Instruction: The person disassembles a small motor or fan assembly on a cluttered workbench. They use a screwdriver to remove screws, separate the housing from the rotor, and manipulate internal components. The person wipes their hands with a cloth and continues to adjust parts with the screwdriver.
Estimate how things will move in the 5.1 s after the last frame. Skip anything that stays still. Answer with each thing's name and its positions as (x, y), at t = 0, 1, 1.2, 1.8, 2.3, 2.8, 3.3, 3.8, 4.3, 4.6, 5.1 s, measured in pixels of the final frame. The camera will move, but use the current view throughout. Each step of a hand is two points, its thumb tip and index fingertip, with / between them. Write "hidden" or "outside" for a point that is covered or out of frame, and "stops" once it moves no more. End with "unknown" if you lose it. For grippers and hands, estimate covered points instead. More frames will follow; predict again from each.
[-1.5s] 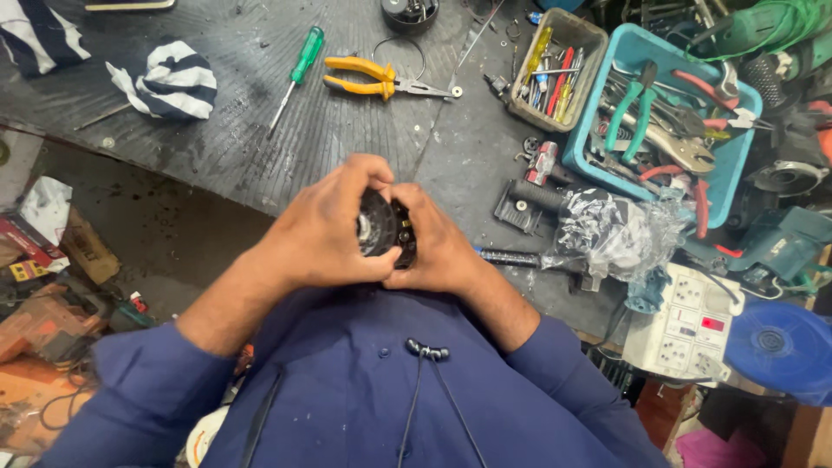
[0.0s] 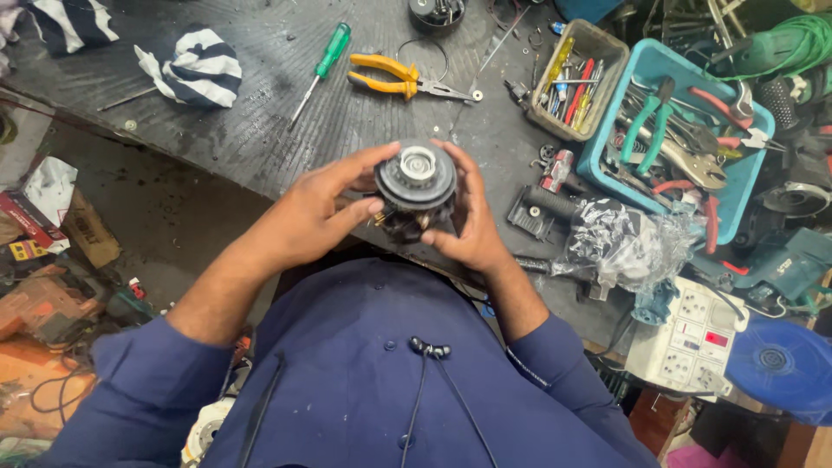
motor rotor with black fan: (417, 186) (378, 143) (378, 144) (378, 129) (384, 141) (381, 142) (389, 143) (395, 154) (381, 157) (369, 179) (341, 179)
black plastic brush holder ring: (416, 221) (381, 156) (384, 159) (384, 149) (390, 155) (387, 157) (395, 156) (405, 170) (397, 178) (389, 190) (343, 180)
left hand: (378, 205)/(389, 145) (396, 173)/(383, 131) (402, 177)/(387, 141) (407, 168)/(391, 138) (409, 173)/(390, 143) (406, 172)/(390, 144) (410, 176)/(393, 141) (377, 100)/(351, 113) (375, 172)/(394, 131) (338, 192)/(370, 164) (318, 224)/(339, 167)
right hand: (420, 237)/(441, 152) (398, 150)/(396, 135) (406, 162)/(405, 149) (401, 159)/(406, 141) (407, 157)/(410, 148) (405, 162)/(407, 142) (411, 161)/(419, 153) (436, 161)/(431, 153) (410, 199)/(432, 182) (383, 222)/(422, 141) (358, 210)/(361, 158)

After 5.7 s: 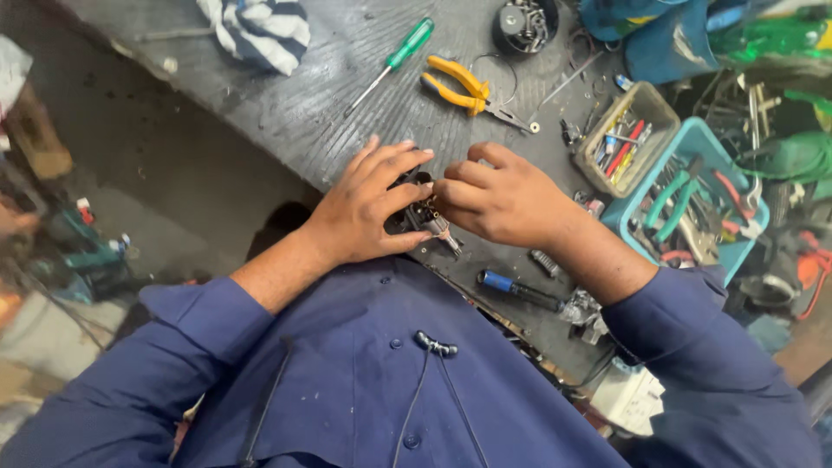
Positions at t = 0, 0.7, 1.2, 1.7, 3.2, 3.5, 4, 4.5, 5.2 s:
motor rotor with black fan: (425, 214) (427, 211) (432, 209) (436, 211) (420, 180) (407, 183) (401, 178) (358, 163) (348, 143)
black plastic brush holder ring: (413, 208) (416, 204) (425, 203) (430, 205) (433, 201) (419, 205) (411, 223) (385, 210) (451, 237)
left hand: (419, 238)/(424, 191) (425, 233)/(427, 187) (429, 218)/(428, 184) (431, 221)/(432, 188) (400, 195)/(419, 137) (370, 203)/(436, 149) (360, 195)/(412, 154) (316, 181)/(371, 126) (281, 144)/(329, 82)
right hand: (454, 209)/(443, 199) (449, 202)/(440, 190) (457, 190)/(445, 183) (461, 204)/(453, 186) (419, 236)/(472, 157) (384, 232)/(450, 161) (392, 246)/(429, 194) (346, 256)/(414, 172) (410, 255)/(480, 202)

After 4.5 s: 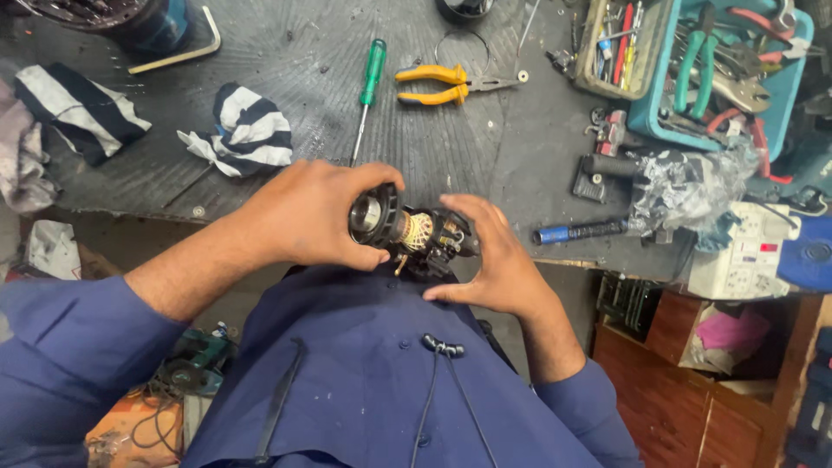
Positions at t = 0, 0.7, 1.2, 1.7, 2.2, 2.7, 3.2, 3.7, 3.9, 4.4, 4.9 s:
motor rotor with black fan: (406, 227) (385, 215) (311, 70) (337, 55) (332, 60) stops
black plastic brush holder ring: (441, 242) (506, 234) (541, 242) (566, 231) (562, 233) (531, 200) (523, 205) (519, 205) (518, 202) (512, 206) (539, 204)
left hand: (379, 258)/(396, 185) (339, 247)/(345, 171) (325, 118)/(272, 63) (352, 109)/(325, 64) (510, 253)/(501, 243) (493, 221)/(486, 212) (496, 213)/(490, 210) (488, 213)/(479, 213) (492, 211)/(485, 208) (491, 212)/(479, 177) (516, 242)/(505, 235)
right hand: (428, 293)/(449, 199) (476, 261)/(519, 196) (523, 293)/(581, 199) (568, 285)/(593, 175) (558, 285)/(599, 186) (549, 255)/(567, 163) (511, 231)/(519, 167) (507, 223)/(525, 167) (505, 222)/(528, 168) (506, 232)/(517, 172) (507, 232)/(558, 172)

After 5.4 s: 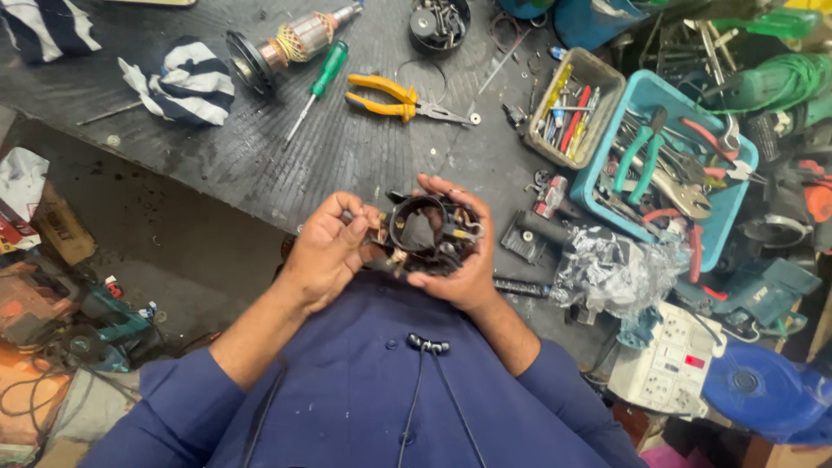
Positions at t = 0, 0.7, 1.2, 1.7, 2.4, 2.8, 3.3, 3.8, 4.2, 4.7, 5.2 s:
black plastic brush holder ring: (426, 234) (407, 272) (392, 276) (364, 270) (308, 221) (285, 210) (289, 215) (351, 227) (400, 241) (407, 247) (382, 256)
green-handled screwdriver: (316, 91) (316, 91) (316, 91) (316, 91) (316, 91) (316, 91) (316, 91) (316, 91) (324, 78) (324, 67) (307, 260)
left hand: (363, 222)/(361, 212) (390, 269)/(378, 267) (371, 275)/(358, 276) (356, 269)/(340, 266) (277, 209)/(265, 204) (232, 127)/(279, 130) (262, 231)/(253, 205) (343, 196)/(330, 210) (310, 77)/(310, 68) (324, 75)/(314, 44) (286, 276)/(305, 244)
right hand: (409, 277)/(454, 192) (380, 281)/(409, 253) (368, 286)/(397, 260) (358, 284)/(366, 256) (308, 250)/(307, 192) (258, 250)/(292, 172) (274, 253)/(303, 186) (348, 258)/(346, 188) (389, 271)/(391, 213) (381, 276)/(407, 206) (364, 280)/(373, 228)

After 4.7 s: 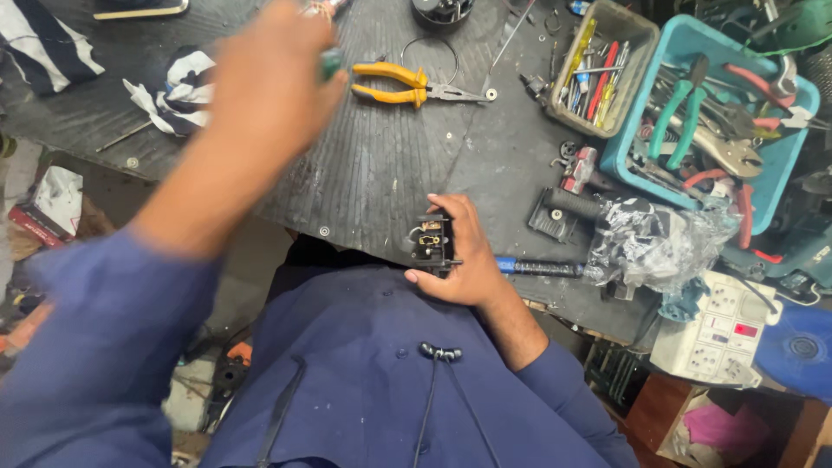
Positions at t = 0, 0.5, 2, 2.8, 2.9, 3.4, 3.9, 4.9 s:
black plastic brush holder ring: (433, 243) (414, 256) (405, 263) (393, 261) (394, 260) (402, 254) (446, 221) (453, 198)
green-handled screwdriver: (329, 62) (335, 263) (350, 255) (360, 252) (361, 251) (370, 241) (329, 213) (377, 173)
left hand: (330, 75)/(315, 44) (316, 288)/(330, 254) (323, 272)/(316, 254) (364, 252)/(318, 264) (358, 250)/(308, 263) (325, 240)/(369, 226) (328, 225)/(331, 209) outside
right hand: (409, 274)/(429, 201) (393, 281)/(396, 228) (384, 290)/(384, 244) (381, 283)/(384, 241) (384, 281)/(386, 241) (392, 276)/(394, 237) (413, 242)/(424, 195) (310, 251)/(317, 213)

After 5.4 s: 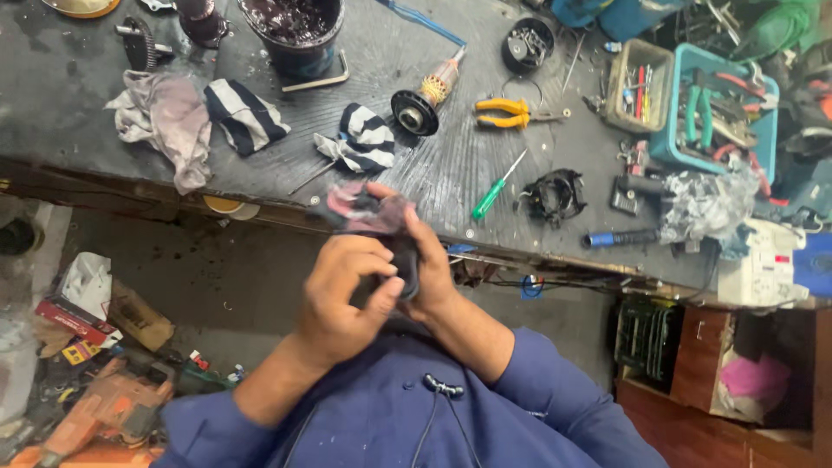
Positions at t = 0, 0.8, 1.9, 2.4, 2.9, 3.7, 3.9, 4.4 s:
navy and white striped rag: (360, 139) (360, 139) (404, 122) (539, 169) (577, 182) (568, 211) (560, 148) (696, 154)
dirty dark and pink rag: (377, 224) (412, 236) hidden hidden hidden hidden hidden hidden
left hand: (393, 274)/(377, 252) (404, 280)/(410, 219) (419, 141)/(404, 140) (576, 195)/(572, 155) (612, 187)/(603, 148) (612, 201)/(590, 189) (603, 117)/(595, 135) (680, 187)/(705, 141)
right hand: (423, 209)/(368, 188) (433, 252)/(440, 175) (552, 178)/(479, 174) (601, 152)/(525, 140) (655, 161)/(655, 100) (655, 177)/(560, 207) (700, 217)/(595, 180) (770, 157)/(699, 127)

